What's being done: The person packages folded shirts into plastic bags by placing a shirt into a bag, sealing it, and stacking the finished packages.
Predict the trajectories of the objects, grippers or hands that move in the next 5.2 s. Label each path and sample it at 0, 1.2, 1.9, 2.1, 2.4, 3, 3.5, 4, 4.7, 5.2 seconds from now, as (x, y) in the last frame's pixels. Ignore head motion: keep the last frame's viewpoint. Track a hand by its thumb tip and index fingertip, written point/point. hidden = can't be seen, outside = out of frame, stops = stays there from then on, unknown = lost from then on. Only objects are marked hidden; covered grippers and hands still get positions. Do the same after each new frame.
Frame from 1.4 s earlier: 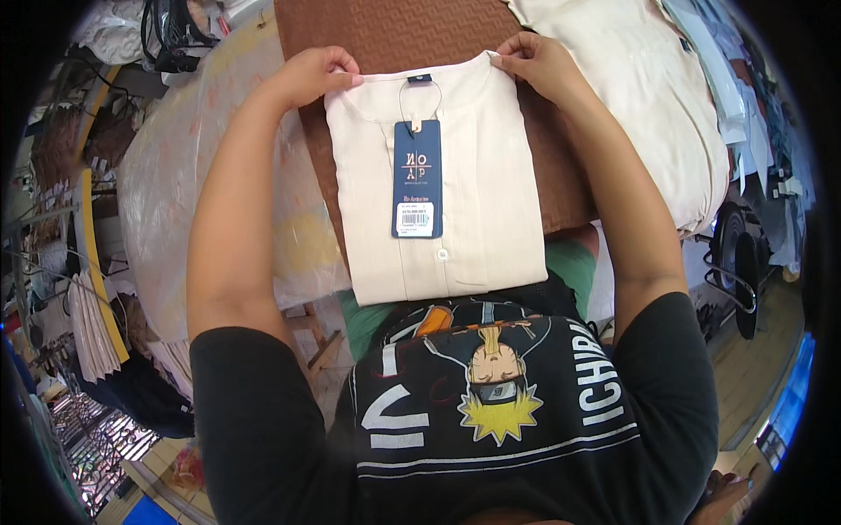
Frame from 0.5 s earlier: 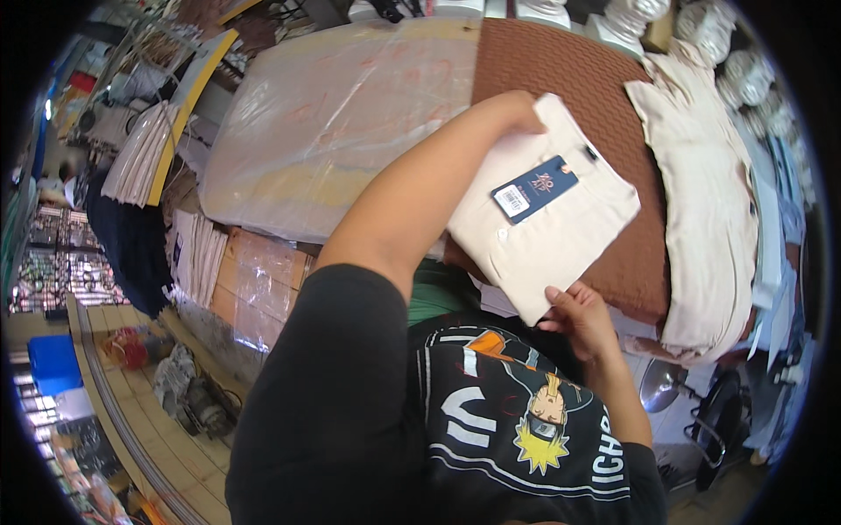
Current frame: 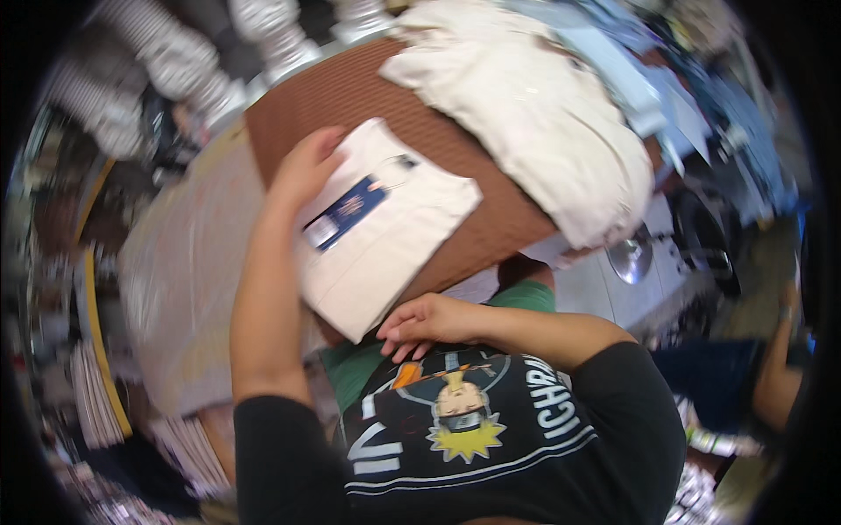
clear plastic bag: (254, 438) (254, 438) (164, 399) (168, 283) (404, 169) (418, 187) (421, 205) (423, 216) (425, 215) (423, 194)
left hand: (342, 156)/(338, 134) (255, 378)/(249, 375) (163, 431)/(158, 422) (205, 284)/(201, 273) (438, 219)/(432, 213) (430, 231)/(430, 225) (423, 254)/(424, 226) (418, 260)/(429, 228) (422, 274)/(430, 233) (479, 254)/(459, 204)
right hand: (392, 332)/(382, 335) (428, 339)/(413, 328) (437, 313)/(427, 290) (485, 265)/(475, 243) (515, 163)/(508, 155) (488, 200)/(491, 189) (461, 244)/(454, 237) (455, 277)/(449, 265) (521, 295)/(517, 277) (500, 227)/(509, 228)

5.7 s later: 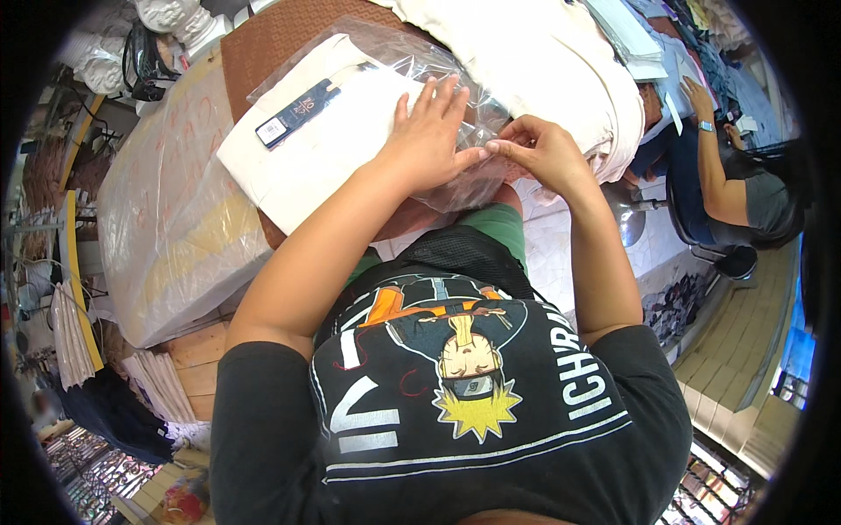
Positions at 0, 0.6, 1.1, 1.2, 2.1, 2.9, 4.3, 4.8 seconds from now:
clear plastic bag: (397, 108) (404, 120) (407, 121) (407, 118) (117, 166) (205, 205) (196, 209) (206, 209)
left hand: (483, 153)/(461, 88) (480, 161)/(457, 99) (459, 141)/(455, 131) (462, 142)/(457, 131) unknown
right hand: (493, 145)/(510, 142) (520, 115)/(527, 126) (542, 135)/(536, 147) (541, 135)/(534, 149) (332, 197)/(310, 161) (331, 226)/(272, 196) (218, 152)/(199, 145) (229, 133)/(221, 128)

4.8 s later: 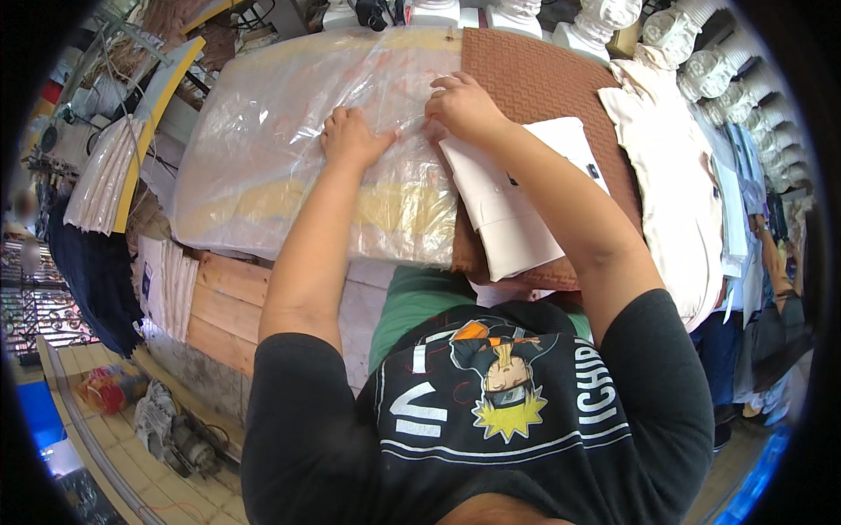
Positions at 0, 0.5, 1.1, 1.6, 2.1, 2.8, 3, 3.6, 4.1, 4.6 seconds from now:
folded cream shirt with navy tag: (523, 194) (522, 195) (522, 196) (537, 196) (537, 193) (531, 182) (547, 187) stops
left hand: (396, 136)/(356, 111) (412, 131)/(373, 105) (438, 150)/(403, 118) (434, 155)/(383, 117) (448, 154)/(420, 120) (432, 152)/(427, 132) (428, 147)/(424, 139) (432, 132)/(429, 126) (425, 138)/(426, 128) (420, 145)/(422, 130)
right hand: (437, 120)/(431, 110) (475, 146)/(468, 132) (486, 142)/(485, 138) (504, 131)/(503, 126) (497, 128)/(496, 124) (488, 120)/(493, 115) (499, 127)/(501, 100) (501, 236)/(485, 198) (503, 241)/(488, 199) (497, 241)/(483, 207)

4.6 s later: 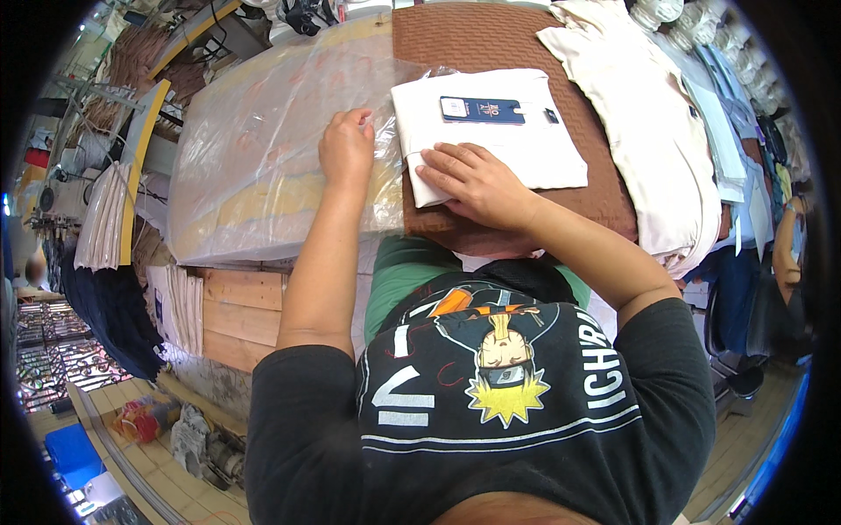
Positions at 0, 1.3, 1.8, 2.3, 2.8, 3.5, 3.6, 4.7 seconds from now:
clear plastic bag: (322, 151) (321, 154) (327, 137) (249, 18) (297, 131) (311, 142) stops
left hand: (365, 126)/(365, 113) (384, 98)/(377, 72) (399, 61)/(401, 56) (244, 17)/(236, 19) (361, 171)/(343, 147) (400, 101)/(377, 95) (401, 99)/(378, 93) (374, 86)/(380, 82)
right hand: (451, 199)/(425, 167) (451, 202)/(426, 170) (453, 204)/(428, 174) (430, 198)/(420, 145) (387, 89)/(386, 90) (443, 204)/(429, 161) (443, 206)/(428, 164) (467, 178)/(445, 155)

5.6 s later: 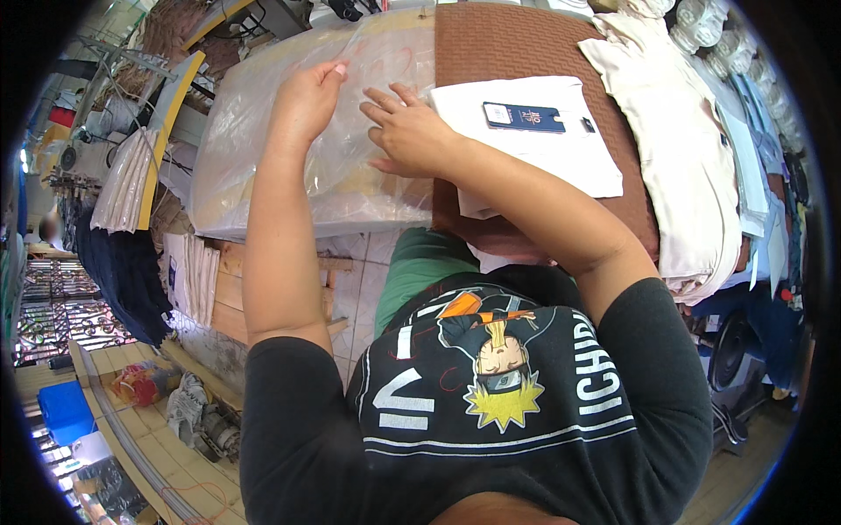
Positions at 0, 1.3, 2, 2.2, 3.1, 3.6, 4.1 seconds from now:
folded cream shirt with navy tag: (523, 142) (537, 140) (530, 141) (530, 141) (528, 123) (519, 123) (516, 124)
clear plastic bag: (344, 134) (366, 128) (362, 128) (360, 121) (365, 120) (358, 126) (350, 130)
left hand: (347, 65)/(346, 63) (460, 85)/(455, 88) (451, 88)/(435, 68) (453, 83)/(437, 67) (461, 75)/(448, 74) (442, 62)/(426, 64) (426, 143)/(418, 123)
right hand: (383, 162)/(375, 124) (489, 189)/(478, 162) (479, 174)/(483, 134) (485, 124)/(491, 97) (472, 155)/(448, 122) (464, 163)/(449, 127) (463, 152)/(447, 119)

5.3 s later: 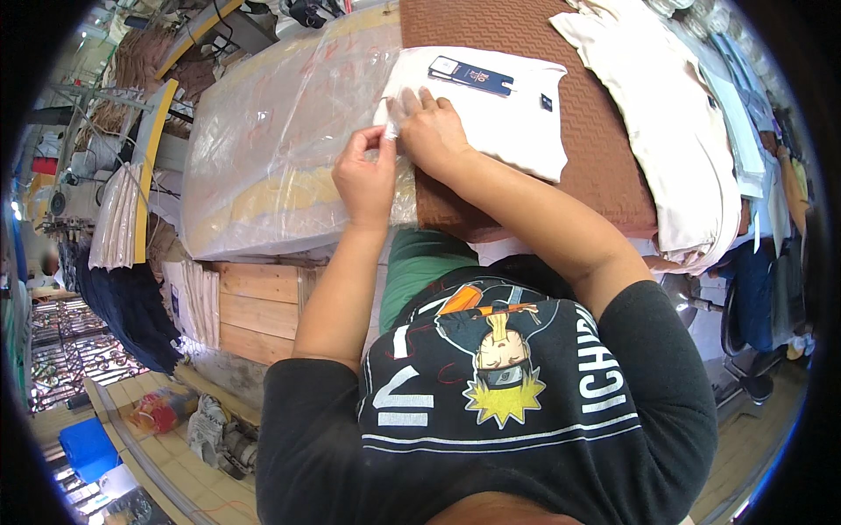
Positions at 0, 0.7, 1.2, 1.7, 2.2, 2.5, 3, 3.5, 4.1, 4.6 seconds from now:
folded cream shirt with navy tag: (476, 105) (478, 109) (463, 117) (467, 119) (463, 111) (460, 109) (478, 115) stops
clear plastic bag: (322, 129) (322, 129) (328, 122) (333, 124) (324, 137) (321, 133) (336, 129) stops
left hand: (390, 134)/(383, 131) (430, 78)/(399, 52) (422, 66)/(416, 55) (468, 69)/(465, 54) (413, 153)/(396, 139) (418, 128)/(403, 114) (406, 54)/(399, 44) (414, 78)/(410, 63) (424, 80)/(419, 60) (430, 83)/(424, 62)
right hand: (404, 130)/(399, 101) (462, 58)/(466, 50) (458, 64)/(464, 63) (467, 61)/(475, 59) (455, 166)/(447, 141) (450, 156)/(451, 138) (448, 82)/(450, 77) (432, 107)/(438, 120) (444, 70)/(452, 78) (462, 78)/(468, 85)

